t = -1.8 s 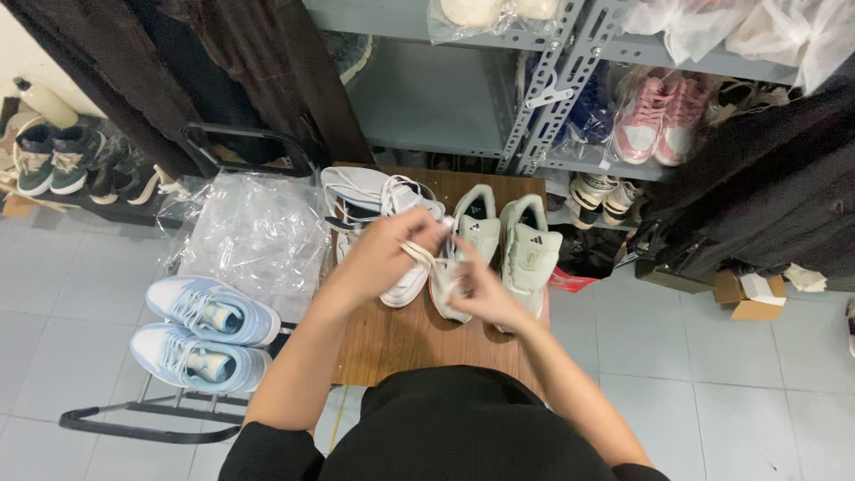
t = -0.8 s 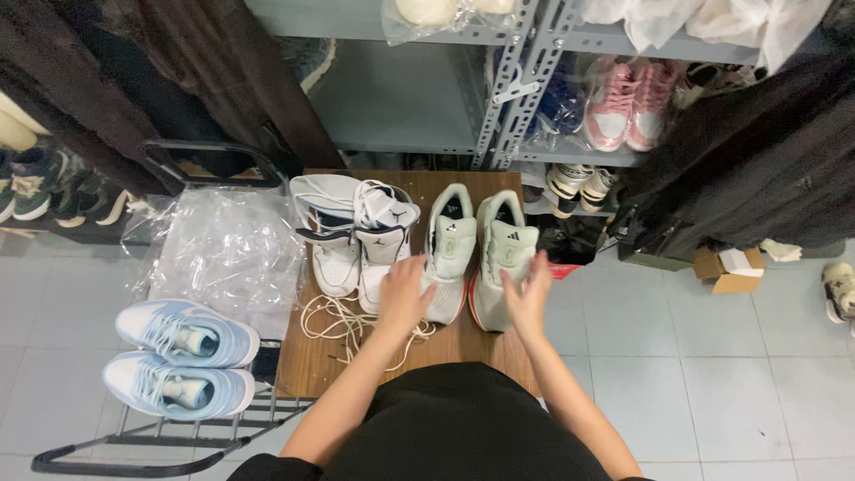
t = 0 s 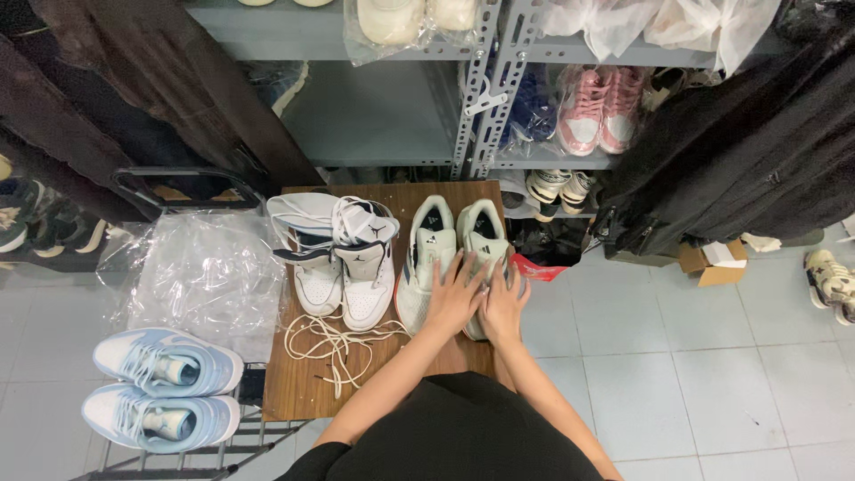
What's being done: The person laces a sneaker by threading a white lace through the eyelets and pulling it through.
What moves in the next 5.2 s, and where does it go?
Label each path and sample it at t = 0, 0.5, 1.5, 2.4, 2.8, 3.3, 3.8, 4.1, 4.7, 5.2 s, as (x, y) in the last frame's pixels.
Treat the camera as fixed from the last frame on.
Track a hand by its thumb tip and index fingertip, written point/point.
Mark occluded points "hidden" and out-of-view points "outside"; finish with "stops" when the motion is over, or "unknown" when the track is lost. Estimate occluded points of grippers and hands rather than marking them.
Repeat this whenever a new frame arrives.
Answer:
white shoelace: (347, 342) (347, 342) (347, 342) (347, 342) (347, 342) (347, 342) (347, 342) (347, 342) (396, 336) (424, 274)
pale green Adidas sneaker: (427, 262) (427, 262) (429, 273) (425, 273) (421, 272) (420, 272) (412, 272) stops
left hand: (482, 292)/(484, 261) (477, 284)/(481, 258) (435, 280)/(414, 251) (428, 280)/(403, 254) (435, 289)/(403, 262) (444, 303)/(410, 270) (453, 313)/(442, 280) (465, 330)/(470, 301) (387, 339)/(384, 335) (328, 299)/(333, 291)
right hand: (482, 289)/(496, 263) (488, 289)/(495, 262) (435, 247)/(431, 228) (413, 247)/(423, 229) (418, 243)/(426, 231) (470, 233)/(477, 224) (476, 247)/(479, 234) (477, 246)/(482, 233) (397, 349)/(396, 331) (500, 279)/(492, 288)

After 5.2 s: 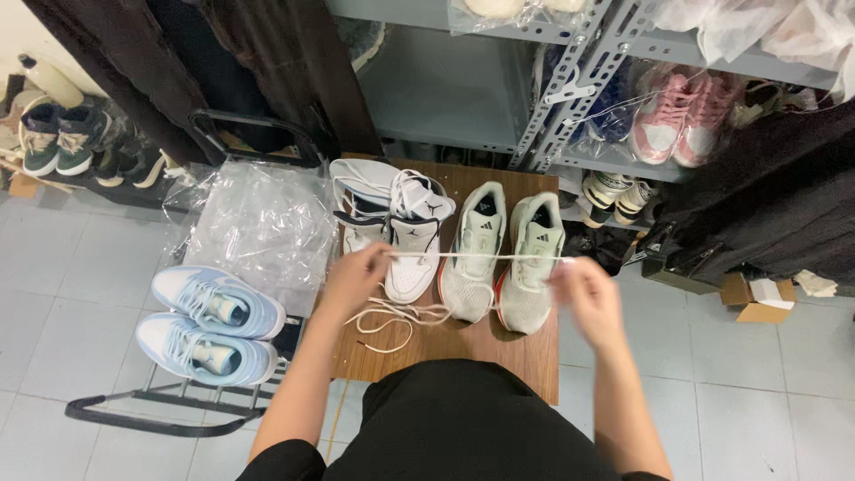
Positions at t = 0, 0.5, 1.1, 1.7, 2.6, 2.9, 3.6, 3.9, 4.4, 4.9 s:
white shoelace: (474, 255) (475, 256) (507, 279) (441, 270) (497, 290) (482, 288) (495, 310) (490, 317) (490, 315) (482, 319)
left hand: (384, 263)/(389, 257) (228, 214)/(245, 221) (498, 304)/(509, 255) (277, 228)/(285, 232) (446, 281)/(447, 275) (432, 305)/(425, 281) (492, 308)/(496, 308) (492, 296)/(493, 304) (481, 284)/(484, 271) (482, 288)/(487, 266)
right hand: (563, 270)/(552, 278) (721, 288)/(723, 305) (509, 290)/(505, 271) (591, 295)/(576, 300) (561, 300)/(557, 292) (553, 295)/(547, 286) (532, 311)/(536, 292) (498, 313)/(502, 294) (504, 287)/(506, 288) (497, 277)/(504, 274)

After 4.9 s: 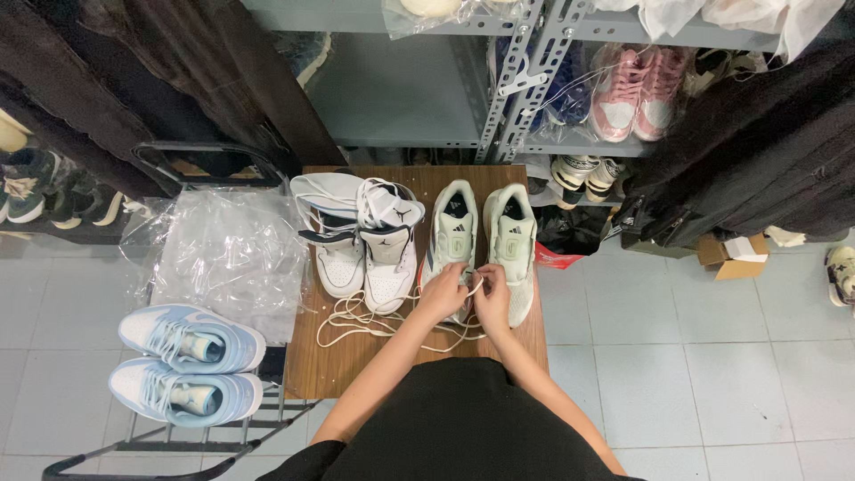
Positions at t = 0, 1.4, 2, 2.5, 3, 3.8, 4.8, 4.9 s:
white shoelace: (465, 318) (460, 305) (447, 312) (451, 311) (471, 287) (457, 278) (454, 312) (455, 312)
left hand: (461, 287)/(464, 264) (429, 245)/(435, 244) (416, 271)/(420, 251) (419, 317)/(420, 311) (420, 313)/(418, 305) (414, 291)/(413, 293) (429, 275)/(424, 282) (427, 273)/(422, 281)
right hand: (475, 275)/(481, 270) (472, 287)/(470, 271) (458, 273)/(459, 266) (459, 262)/(463, 257) (573, 230)/(557, 237) (439, 295)/(435, 278) (443, 276)/(438, 269) (442, 276)/(438, 268)

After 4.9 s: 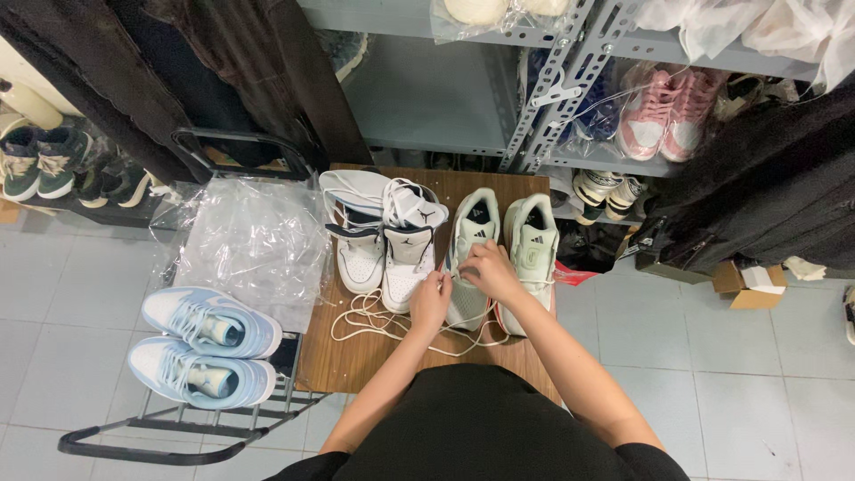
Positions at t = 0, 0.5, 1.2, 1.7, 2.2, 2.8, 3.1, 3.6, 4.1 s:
white shoelace: (474, 315) (476, 315) (478, 316) (478, 319) (501, 283) (497, 279) (500, 283) (493, 290) (488, 290)
left hand: (450, 275)/(443, 282) (451, 276)/(445, 283) (450, 275)/(450, 283) (457, 275)/(445, 278) (508, 256)/(514, 244) (464, 247)/(467, 242) (476, 258)/(480, 252) (486, 270)/(492, 266) (482, 266)/(485, 251)
right hand: (465, 278)/(462, 271) (464, 277)/(461, 272) (463, 282)/(459, 275) (481, 264)/(481, 263) (535, 245)/(538, 237) (561, 267)/(560, 265) (548, 266)/(548, 258) (497, 286)/(495, 279) (508, 285)/(503, 279)

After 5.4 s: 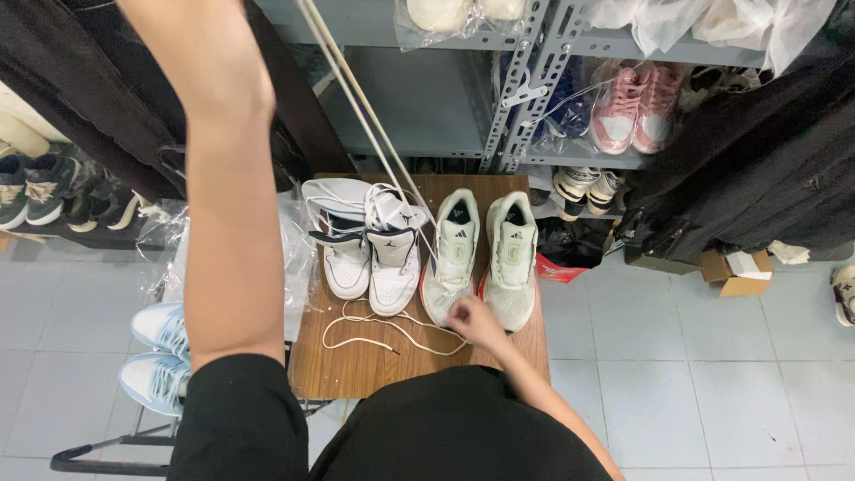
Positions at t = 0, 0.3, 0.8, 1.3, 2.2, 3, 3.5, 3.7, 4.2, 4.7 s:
white shoelace: (381, 144) (405, 193) (419, 271) (389, 197) (452, 217) (451, 132) (501, 162) (478, 220) (461, 251) (461, 258)
left hand: outside (302, 93)/(308, 94) (378, 243)/(377, 243) (247, 133)/(244, 133) (460, 319)/(435, 295) outside (526, 84)/outside (470, 214)/(475, 194) (445, 283)/(445, 274) (446, 280)/(449, 271)
right hand: (447, 318)/(458, 309) (441, 272)/(445, 257) (451, 278)/(446, 262) (445, 271)/(444, 268) (475, 190)/(468, 186) (444, 311)/(465, 290) (453, 295)/(467, 286) (464, 286)/(466, 276) stops

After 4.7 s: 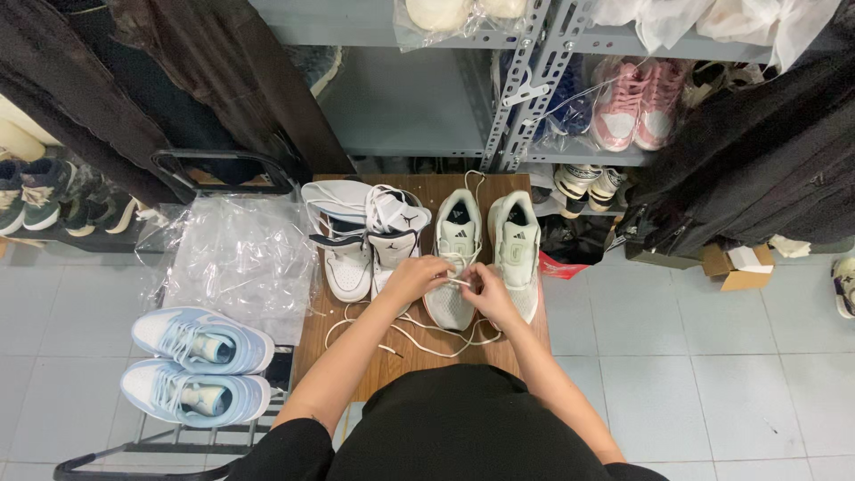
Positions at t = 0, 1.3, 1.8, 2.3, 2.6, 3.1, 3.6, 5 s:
left hand: (447, 282)/(449, 273) (441, 293)/(441, 270) (453, 285)/(446, 270) (449, 288)/(445, 277) (446, 283)/(443, 277) (445, 278)/(443, 272) (472, 262)/(467, 261) (446, 279)/(446, 270)
right hand: (463, 286)/(466, 276) (469, 237)/(472, 236) (471, 271)/(476, 264) (468, 286)/(472, 279) stops

